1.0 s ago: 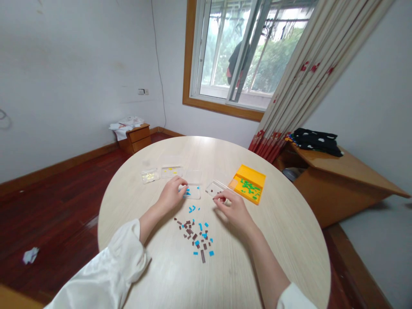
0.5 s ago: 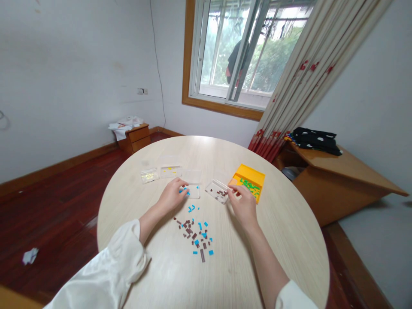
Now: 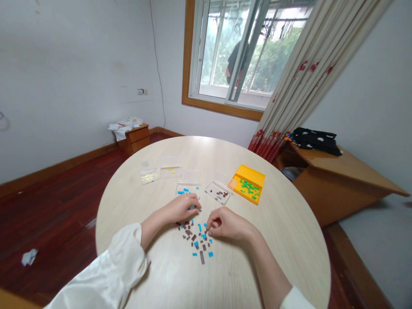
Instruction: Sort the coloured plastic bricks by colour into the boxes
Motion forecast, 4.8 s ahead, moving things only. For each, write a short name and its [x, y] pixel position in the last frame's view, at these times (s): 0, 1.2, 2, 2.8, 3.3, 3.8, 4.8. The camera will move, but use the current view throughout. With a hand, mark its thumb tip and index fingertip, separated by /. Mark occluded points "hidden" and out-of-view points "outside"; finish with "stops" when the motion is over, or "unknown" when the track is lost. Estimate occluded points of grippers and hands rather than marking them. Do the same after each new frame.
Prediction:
blue square brick: [205, 225] [205, 225] [205, 225] [205, 224] [203, 207] [186, 183] hidden
small brown brick: [206, 232] [223, 192] hidden hidden hidden hidden hidden
left hand: [198, 211]/[201, 213] [189, 190]/[192, 186] [200, 218]/[204, 219] [205, 226]/[207, 226] [200, 206]/[201, 207] [185, 184]/[186, 184] [188, 192]/[184, 200]
right hand: [211, 234]/[206, 234] [224, 195]/[221, 193] [210, 237]/[206, 238] [211, 237]/[207, 239] [212, 237]/[206, 240] [214, 230]/[209, 232] [230, 191]/[227, 187]

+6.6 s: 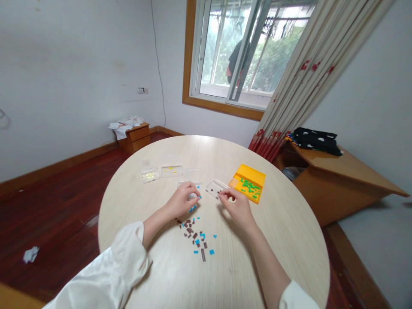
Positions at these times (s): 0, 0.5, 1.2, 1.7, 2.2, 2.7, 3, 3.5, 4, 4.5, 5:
left hand: [197, 198]/[199, 199] [187, 185]/[189, 180] [200, 222]/[202, 220] [199, 221]/[200, 219] [197, 205]/[198, 208] [199, 213]/[198, 213] [197, 211]/[197, 216] [199, 205]/[199, 208] [190, 188]/[191, 182] [191, 205]/[198, 211] [191, 207]/[194, 211]
right hand: [220, 196]/[219, 197] [228, 189]/[227, 187] [207, 231]/[202, 235] [207, 231]/[201, 234] [214, 204]/[210, 206] [221, 194]/[219, 195] [222, 193]/[220, 194] [224, 192]/[222, 193] [228, 190]/[227, 184] [200, 223]/[192, 225] [199, 220]/[195, 223]

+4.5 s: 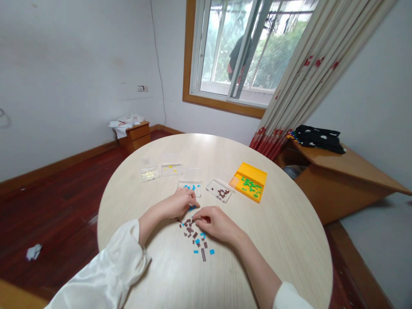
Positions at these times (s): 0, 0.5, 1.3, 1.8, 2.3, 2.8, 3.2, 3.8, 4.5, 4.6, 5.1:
blue angled brick: [194, 206] [193, 209] [192, 200] [193, 187] hidden hidden hidden hidden hidden hidden hidden
brown brick: [193, 221] [195, 218] [221, 192] hidden hidden hidden hidden hidden hidden hidden hidden
left hand: [191, 204]/[199, 210] [191, 206]/[195, 210] [191, 202]/[193, 205] [190, 191]/[194, 189] [190, 210]/[199, 216] [189, 215]/[197, 217] [187, 214]/[194, 217] stops
right hand: [201, 222]/[192, 224] [199, 219]/[195, 222] [223, 191]/[221, 192] [221, 192]/[217, 190] [197, 225]/[189, 229] [196, 227]/[189, 232] [195, 228]/[188, 233] [194, 228]/[188, 232] [226, 190]/[224, 191] [227, 190]/[225, 190] [227, 190]/[225, 187]

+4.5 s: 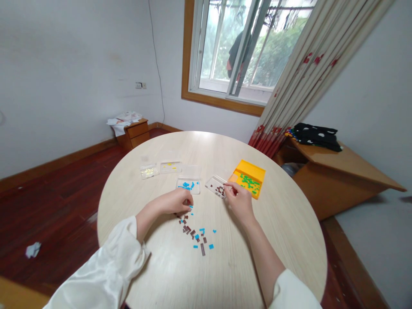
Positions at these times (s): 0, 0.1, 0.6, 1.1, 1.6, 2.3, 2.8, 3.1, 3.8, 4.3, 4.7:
blue angled brick: [191, 207] [191, 207] [192, 207] [192, 207] [193, 202] [188, 184] hidden hidden hidden hidden hidden
tiny blue brick: [192, 214] [192, 214] [192, 214] [192, 214] [192, 214] hidden hidden hidden [193, 213] [192, 212] [189, 182]
brown brick: hidden hidden hidden hidden hidden [185, 220] [184, 219] [187, 220] [209, 214] [206, 214] [220, 188]
left hand: [188, 209]/[191, 211] [188, 209]/[191, 212] [187, 210]/[191, 213] [187, 210]/[191, 213] [187, 204]/[193, 205] [190, 186]/[192, 182] [190, 187]/[193, 185] [191, 188]/[193, 186] [194, 209]/[196, 209] [189, 213]/[192, 217] [189, 182]/[191, 185]
right hand: [225, 187]/[223, 188] [226, 186]/[224, 187] [226, 186]/[224, 184] [223, 188]/[220, 187] [215, 199]/[211, 198] [194, 223]/[182, 225] [188, 220]/[181, 221] [189, 220]/[184, 223] [211, 213]/[209, 213] [210, 216]/[204, 216] [222, 189]/[220, 190]

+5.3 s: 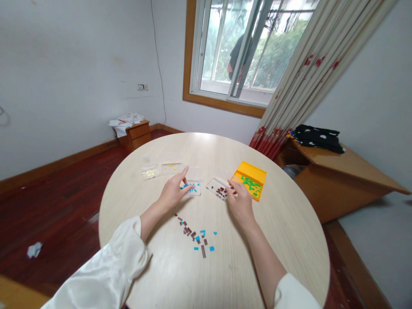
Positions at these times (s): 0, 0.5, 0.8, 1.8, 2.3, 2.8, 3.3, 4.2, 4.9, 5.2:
left hand: [192, 185]/[191, 170] [207, 222]/[213, 228] [207, 231]/[217, 238] [198, 213]/[202, 213] [189, 188]/[191, 187] [190, 188]/[191, 188] [189, 188]/[191, 188] [189, 189]/[191, 188] [189, 187]/[191, 186] [189, 185]/[193, 181]
right hand: [228, 187]/[226, 181] [224, 189]/[220, 186] [223, 190]/[219, 187] [213, 204]/[209, 204] [192, 230]/[185, 233] [189, 232]/[186, 229] [199, 221]/[196, 227] [210, 216]/[205, 218] [212, 208]/[208, 210] [211, 207]/[206, 209]

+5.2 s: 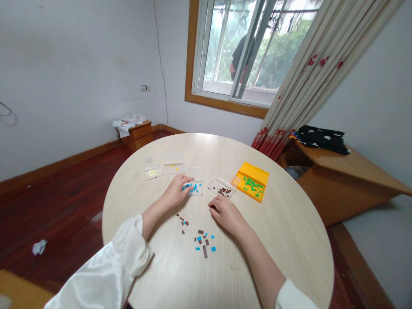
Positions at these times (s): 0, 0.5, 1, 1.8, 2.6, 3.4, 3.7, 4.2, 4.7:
small blue brick: [183, 223] [183, 223] [183, 223] [183, 223] [183, 223] [183, 223] [183, 222] [184, 220] [189, 206]
flat brown brick: [210, 206] [214, 206] [214, 204] [218, 192] hidden hidden hidden hidden hidden
left hand: [191, 186]/[194, 182] [191, 186]/[194, 181] [191, 185]/[194, 181] [192, 186]/[195, 182] [186, 218]/[189, 215] [179, 222]/[182, 222] [179, 224]/[178, 225] [186, 225]/[180, 220] [190, 209]/[184, 208]
right hand: [213, 208]/[208, 209] [216, 208]/[212, 210] [221, 199]/[217, 200] [221, 194]/[216, 194] [222, 213]/[211, 214] [230, 188]/[225, 181] [225, 191]/[219, 183] [223, 192]/[217, 185] [206, 230]/[205, 228]

